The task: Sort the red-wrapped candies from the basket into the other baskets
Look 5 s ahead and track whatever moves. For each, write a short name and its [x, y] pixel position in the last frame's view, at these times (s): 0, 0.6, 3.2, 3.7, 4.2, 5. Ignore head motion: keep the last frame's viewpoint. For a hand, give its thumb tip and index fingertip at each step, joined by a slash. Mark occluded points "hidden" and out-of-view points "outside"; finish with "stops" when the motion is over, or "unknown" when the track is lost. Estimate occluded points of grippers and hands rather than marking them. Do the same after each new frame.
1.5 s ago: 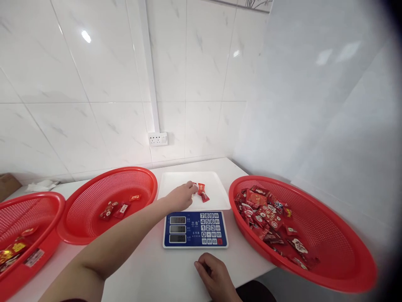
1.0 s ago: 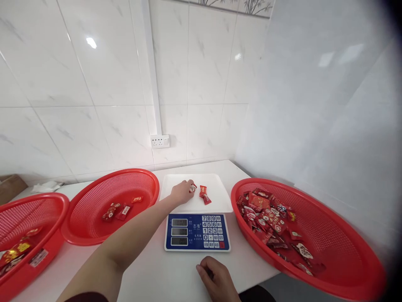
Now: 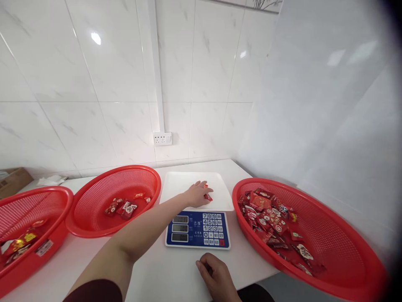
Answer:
orange-red wrapped candy: [206, 187] [203, 192] [137, 189] stops
long red candy with black and white lettering: hidden hidden hidden hidden [246, 181] [193, 191]
left hand: [209, 202]/[213, 193] [201, 191]/[200, 189] unknown
right hand: [198, 261]/[202, 273] [198, 261]/[202, 275] [262, 236]/[252, 213] [273, 205]/[280, 212] [250, 184]/[254, 190] [205, 178]/[210, 180]

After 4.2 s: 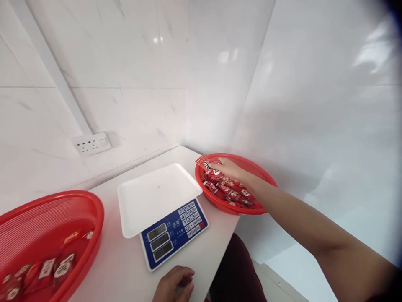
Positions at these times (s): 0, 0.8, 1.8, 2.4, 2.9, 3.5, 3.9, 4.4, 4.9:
long red candy with black and white lettering: [204, 164] [157, 199] stops
dark red wrapped candy: hidden hidden hidden hidden hidden hidden [213, 167] [180, 170] [170, 179]
red candy with pink and white print: hidden hidden hidden hidden hidden hidden [211, 171] [176, 195] [176, 197]
right hand: [209, 165]/[212, 168] [168, 176]/[174, 176] [227, 187]/[227, 185] [227, 191]/[220, 176] [226, 185]/[224, 183] [229, 190]/[225, 183] [212, 170]/[216, 171] [178, 176]/[174, 170] [162, 199]/[156, 186]

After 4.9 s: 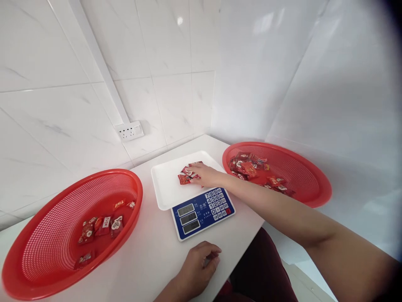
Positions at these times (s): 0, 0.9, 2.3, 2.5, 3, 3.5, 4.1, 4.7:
red and yellow wrapped candy: hidden hidden hidden hidden hidden hidden [233, 211] [211, 245]
left hand: [216, 258]/[223, 253] [217, 260]/[223, 254] [218, 255]/[224, 254] [220, 255]/[224, 253] [220, 255]/[223, 254] [216, 260]/[223, 255] [219, 262]/[223, 255] [217, 256]/[217, 237]
right hand: [190, 181]/[184, 170] [206, 190]/[201, 179] [218, 228]/[213, 229] [239, 212]/[231, 210] [265, 164]/[266, 165] unknown

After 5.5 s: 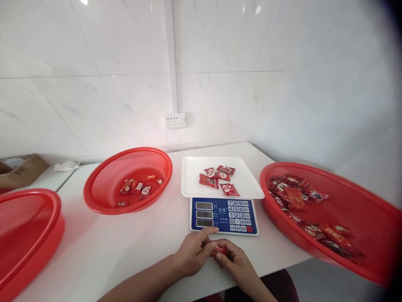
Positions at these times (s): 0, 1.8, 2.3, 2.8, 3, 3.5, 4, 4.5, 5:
red plastic basket: [129, 180] hidden [73, 221] stops
red plastic basket: [22, 239] hidden [149, 172] stops
long red candy with black and white lettering: [209, 181] [209, 181] [209, 181] [212, 182] [204, 180] [149, 193] stops
dark red candy with white logo: [210, 172] [210, 172] [210, 172] [210, 172] [210, 172] [210, 172] [197, 166] [168, 163] [168, 163]
red candy with round white emblem: [222, 175] [222, 175] [222, 175] [222, 175] [222, 175] [222, 175] [222, 175] [222, 175] [202, 165]
red and yellow wrapped candy: [217, 249] [210, 252] stops

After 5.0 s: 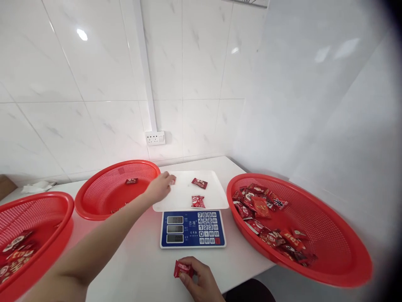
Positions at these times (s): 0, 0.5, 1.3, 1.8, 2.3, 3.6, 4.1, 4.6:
red candy with round white emblem: [172, 180] [150, 181] [113, 182] stops
red candy with pink and white print: [198, 201] [198, 201] [198, 201] [174, 182] [126, 190] stops
red and yellow wrapped candy: [183, 269] [183, 267] [185, 268] [184, 269] [184, 270] [187, 190] stops
dark red wrapped candies: hidden hidden hidden hidden hidden hidden [277, 234] [282, 194]
left hand: [167, 185]/[174, 181] [194, 184]/[197, 178] [171, 192]/[187, 185] [170, 186]/[176, 179] [126, 204]/[128, 199] unknown
right hand: [180, 274]/[177, 267] [180, 272]/[177, 264] [181, 272]/[178, 264] [180, 275]/[177, 267] [179, 274]/[176, 268] [274, 238]/[257, 212] [284, 256]/[271, 227] [276, 201]/[272, 192]

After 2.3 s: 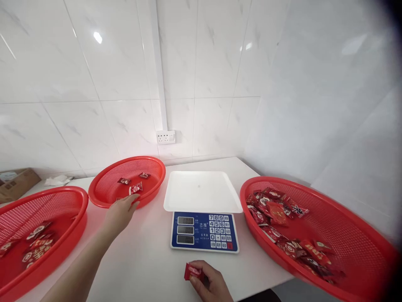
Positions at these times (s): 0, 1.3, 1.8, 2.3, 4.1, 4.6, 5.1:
red and yellow wrapped candy: [193, 272] [197, 190] stops
dark red wrapped candies: hidden hidden [296, 244] [305, 202] [205, 183] stops
right hand: [190, 277]/[187, 270] [294, 249]/[274, 219] [306, 269]/[290, 236] [298, 209]/[293, 198] unknown

